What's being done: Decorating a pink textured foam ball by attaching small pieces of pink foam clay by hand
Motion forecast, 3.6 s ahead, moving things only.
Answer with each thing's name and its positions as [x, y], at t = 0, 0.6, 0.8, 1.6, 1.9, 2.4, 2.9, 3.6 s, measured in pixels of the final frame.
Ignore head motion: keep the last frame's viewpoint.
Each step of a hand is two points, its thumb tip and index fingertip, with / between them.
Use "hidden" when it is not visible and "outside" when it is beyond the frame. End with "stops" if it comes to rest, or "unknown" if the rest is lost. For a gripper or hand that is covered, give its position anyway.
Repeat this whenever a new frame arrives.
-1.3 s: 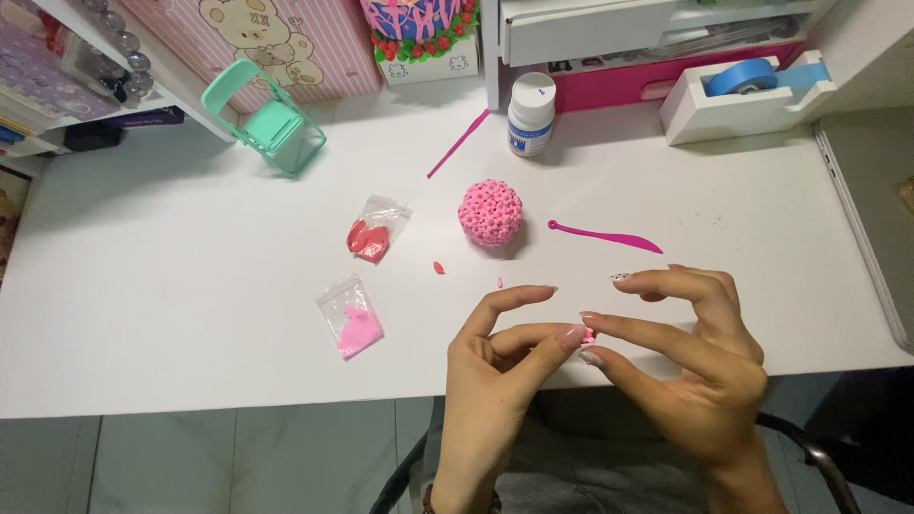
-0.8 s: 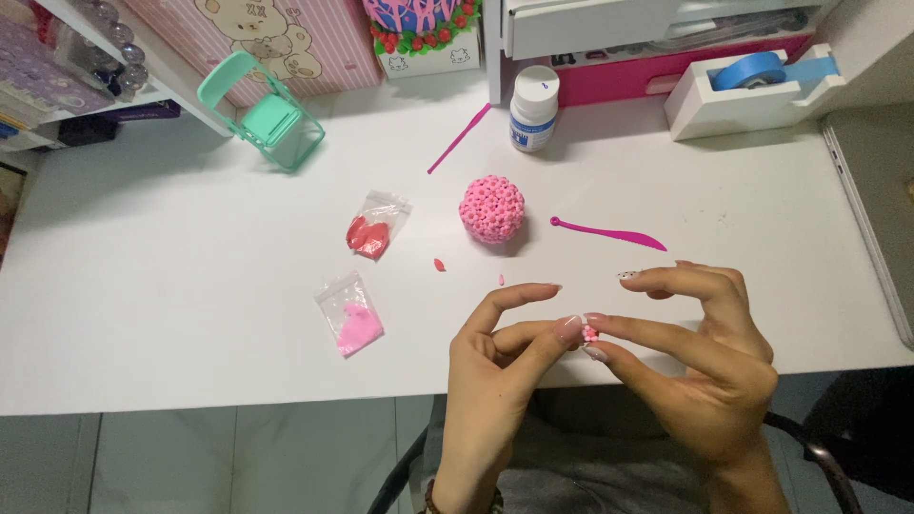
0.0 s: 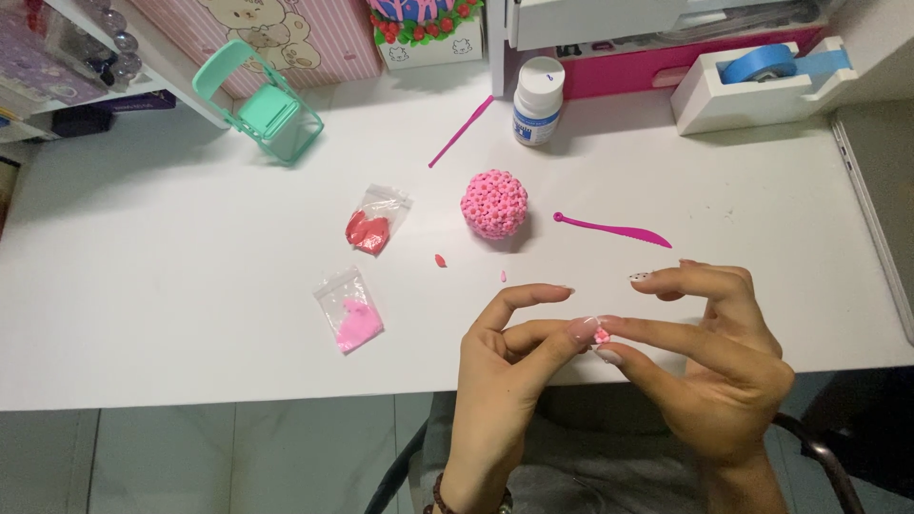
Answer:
small pink clay flower: [601, 336] [606, 340] [607, 343] [608, 343] [609, 343] [655, 348] [677, 266] [543, 288]
left hand: [591, 327]/[570, 297] [592, 330]/[577, 298] [593, 334]/[582, 299] [594, 335]/[591, 304] [596, 334]/[591, 303] [576, 326]/[583, 300] [528, 308]/[536, 299] [501, 320]/[489, 300]
right hand: [603, 339]/[619, 318] [600, 338]/[613, 316] [602, 344]/[616, 319] [606, 340]/[615, 312] [610, 340]/[623, 322] [653, 366]/[652, 336] [692, 260]/[662, 257] [540, 293]/[546, 278]

